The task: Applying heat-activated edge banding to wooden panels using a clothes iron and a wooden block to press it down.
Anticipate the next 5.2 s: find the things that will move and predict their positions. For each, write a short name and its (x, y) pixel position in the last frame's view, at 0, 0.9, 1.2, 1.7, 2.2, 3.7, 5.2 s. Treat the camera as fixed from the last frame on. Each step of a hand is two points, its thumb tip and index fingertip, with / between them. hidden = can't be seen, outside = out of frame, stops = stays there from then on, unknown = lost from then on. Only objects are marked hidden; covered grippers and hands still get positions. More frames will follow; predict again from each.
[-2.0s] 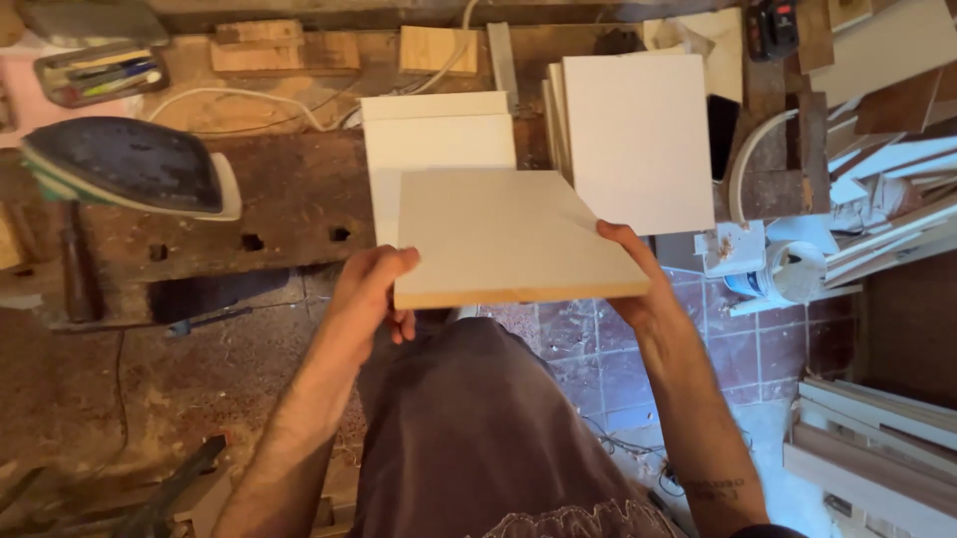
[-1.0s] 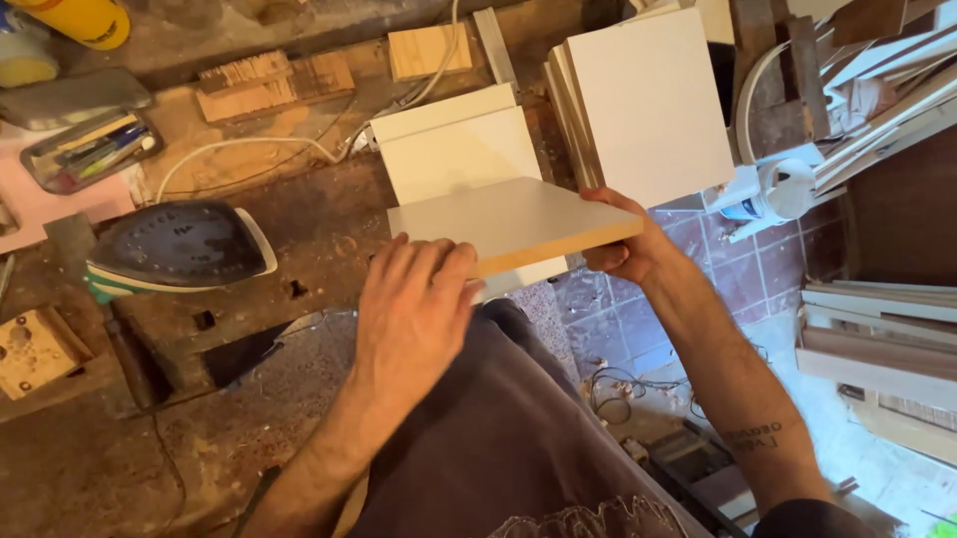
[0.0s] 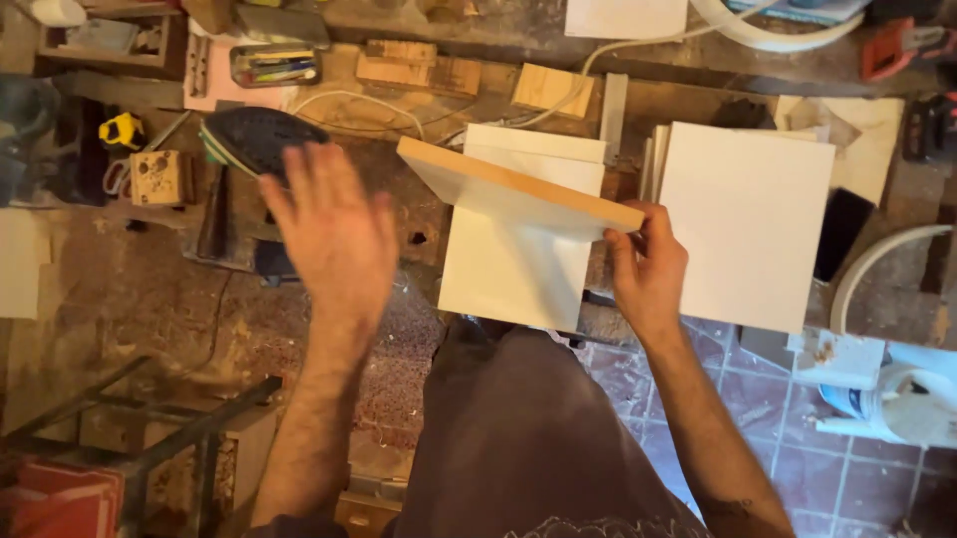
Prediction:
white laminated wooden panel: (516, 191) (531, 197) (512, 198) (564, 212) (547, 211) (405, 212) (405, 212)
white edge banding strip: hidden hidden hidden hidden (881, 278) (439, 173) (453, 178)
left hand: (403, 202)/(357, 137) (467, 219)/(435, 149) (683, 389)/(743, 348) (575, 238)/(568, 181) (563, 235)/(559, 176) (355, 111)/(354, 107) (393, 141)/(382, 144)
right hand: (613, 229)/(625, 214) (622, 234)/(628, 220) (611, 243)/(619, 224) (908, 286)/(896, 274) (860, 321)/(862, 324) (540, 200)/(539, 187) (493, 200)/(481, 190)

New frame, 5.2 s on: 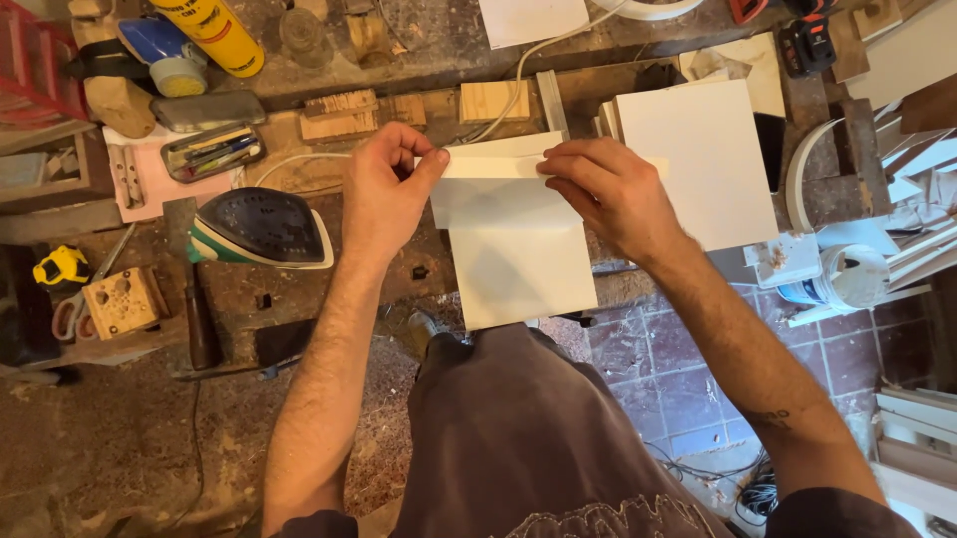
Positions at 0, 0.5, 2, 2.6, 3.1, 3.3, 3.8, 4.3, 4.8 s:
white laminated wooden panel: (511, 200) (511, 200) (510, 189) (577, 191) (616, 179) (652, 168) (650, 198) (647, 217) (635, 221)
white edge banding strip: (508, 167) (500, 166) (526, 169) (552, 171) (607, 169) (640, 164) hidden hidden hidden
green and white clothes iron: (260, 229) (260, 229) (299, 179) (385, 184) (436, 184) (462, 182) (537, 173) (586, 180) (580, 180)
left hand: (439, 154)/(429, 160) (426, 148)/(427, 155) (307, 174)/(269, 125) (455, 172)/(435, 124) (523, 163)/(501, 119) (564, 162)/(542, 110) (652, 163)/(644, 123) (692, 168)/(690, 117) (688, 168)/(690, 114)
right hand: (551, 175)/(543, 168) (547, 170)/(542, 168) (550, 183)/(552, 177) (564, 184)/(562, 174) (634, 183)/(640, 175) (662, 174)/(660, 173) (635, 191)/(636, 166) (637, 192)/(632, 200) (635, 199)/(637, 185)

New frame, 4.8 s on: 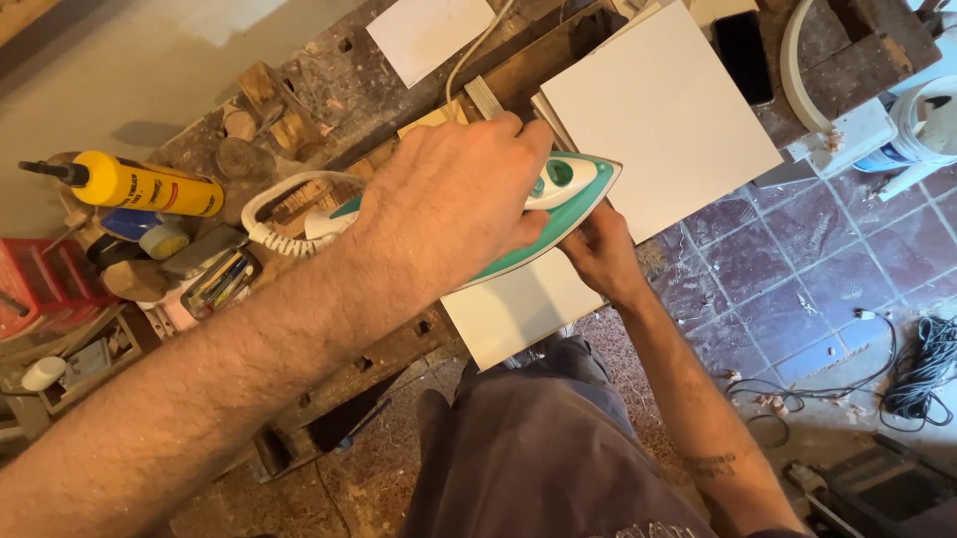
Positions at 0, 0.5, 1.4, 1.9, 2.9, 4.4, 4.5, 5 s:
white laminated wooden panel: (541, 266) hidden hidden hidden (518, 264) (486, 245) stops
green and white clothes iron: (496, 218) (498, 206) (483, 213) (476, 231) (468, 226) (318, 293) stops
left hand: (544, 222)/(522, 165) (545, 216)/(519, 164) (533, 220)/(504, 165) (536, 223)/(508, 177) (519, 218)/(505, 167) (362, 287)/(336, 225) (366, 290)/(336, 231) (367, 291)/(333, 237)
right hand: (552, 224)/(552, 206) (633, 367)/(618, 384) (657, 287)/(644, 294) (520, 226)/(514, 210) (519, 216)/(507, 217) (531, 224)/(531, 202) stops

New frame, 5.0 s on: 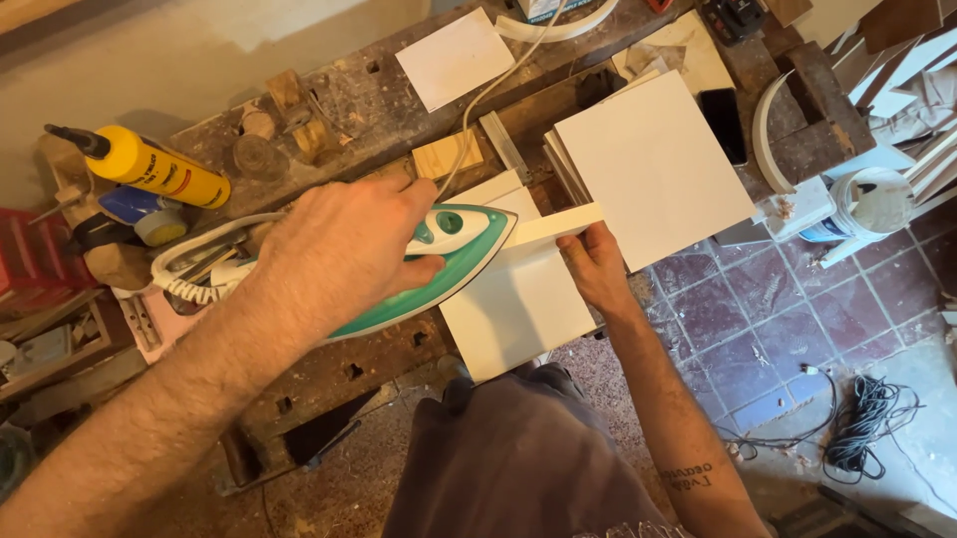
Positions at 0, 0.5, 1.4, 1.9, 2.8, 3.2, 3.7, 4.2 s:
white laminated wooden panel: (519, 254) (527, 255) hidden hidden hidden hidden (510, 252) (496, 250)
white edge banding strip: (538, 229) (557, 226) hidden hidden hidden hidden (525, 232) (496, 236)
green and white clothes iron: (399, 269) (421, 260) (550, 215) (548, 212) (574, 204) (527, 223) (365, 270) (290, 288)
left hand: (440, 271)/(412, 220) (472, 265)/(449, 215) (599, 206)/(591, 164) (587, 191)/(592, 166) (608, 184)/(626, 179) (570, 220)/(571, 201) (402, 283)/(373, 219) (264, 305)/(238, 269)
right hand: (564, 239)/(560, 221) (563, 239)/(559, 220) (570, 234)/(558, 244) (560, 234)/(549, 221) (552, 240)/(545, 222) (554, 240)/(551, 220) (562, 237)/(561, 221) (561, 235)/(562, 211)

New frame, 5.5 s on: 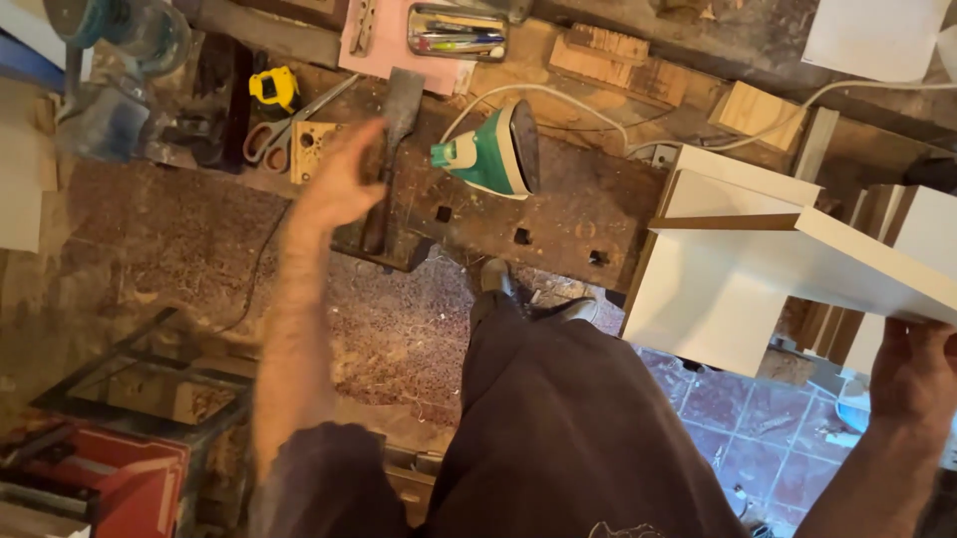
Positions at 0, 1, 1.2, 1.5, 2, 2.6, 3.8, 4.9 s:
white laminated wooden panel: (837, 272) (844, 280) (839, 275) (850, 287) (842, 230) (836, 230) (823, 275) (809, 276)
white edge banding strip: (882, 262) (871, 273) (857, 269) (869, 281) (838, 220) (835, 224) (831, 267) (821, 266)
wooden block with drilled holes: (313, 152) (822, 204) (825, 216) (864, 251) outside outside (820, 238) (713, 249)
left hand: (391, 189)/(389, 115) (815, 302)/outside (832, 304)/outside (884, 338)/outside outside outside (842, 335)/outside (753, 335)/(810, 190)
right hand: (952, 315)/(955, 285) (956, 319)/outside (952, 320)/(938, 299) (942, 322)/(931, 301) outside outside (916, 318)/(913, 299) (908, 314)/(900, 298)

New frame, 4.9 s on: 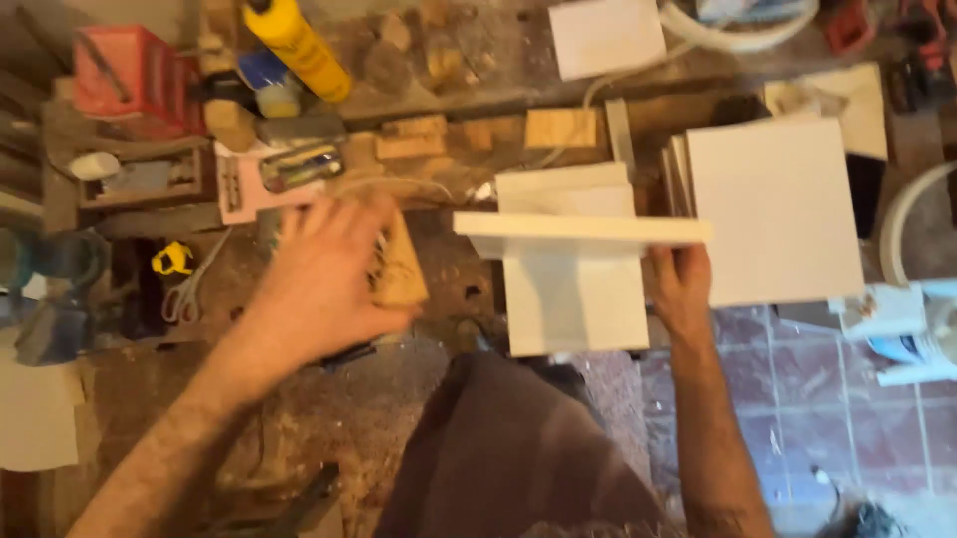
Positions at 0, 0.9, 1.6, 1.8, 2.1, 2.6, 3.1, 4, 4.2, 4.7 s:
white laminated wooden panel: (576, 239) (577, 220) (567, 233) (565, 235) (566, 233) (575, 235) (597, 221) (559, 230) (551, 228) (535, 234)
white edge banding strip: (580, 227) (592, 206) (576, 222) (568, 227) (568, 230) (575, 232) (605, 220) (553, 228) (545, 225) (534, 227)
wooden block with drilled holes: (389, 262) (205, 310) (212, 293) stops
left hand: (415, 316)/(392, 199) (207, 338)/(187, 282) (353, 245)/(344, 220) (453, 220)/(446, 208) (460, 219)/(461, 216) (476, 215)/(461, 182) (605, 206)/(567, 187) (826, 195)/(748, 156) (777, 209)/(706, 207) (786, 209)/(712, 213)
right hand: (653, 238)/(657, 226) (631, 219)/(642, 203) (630, 230)/(642, 207) (643, 244)/(649, 227) (642, 236)/(645, 222) (647, 242)/(646, 227) (645, 237)/(647, 220) (639, 250)/(631, 252) (633, 252)/(625, 253) (645, 245)/(636, 239)

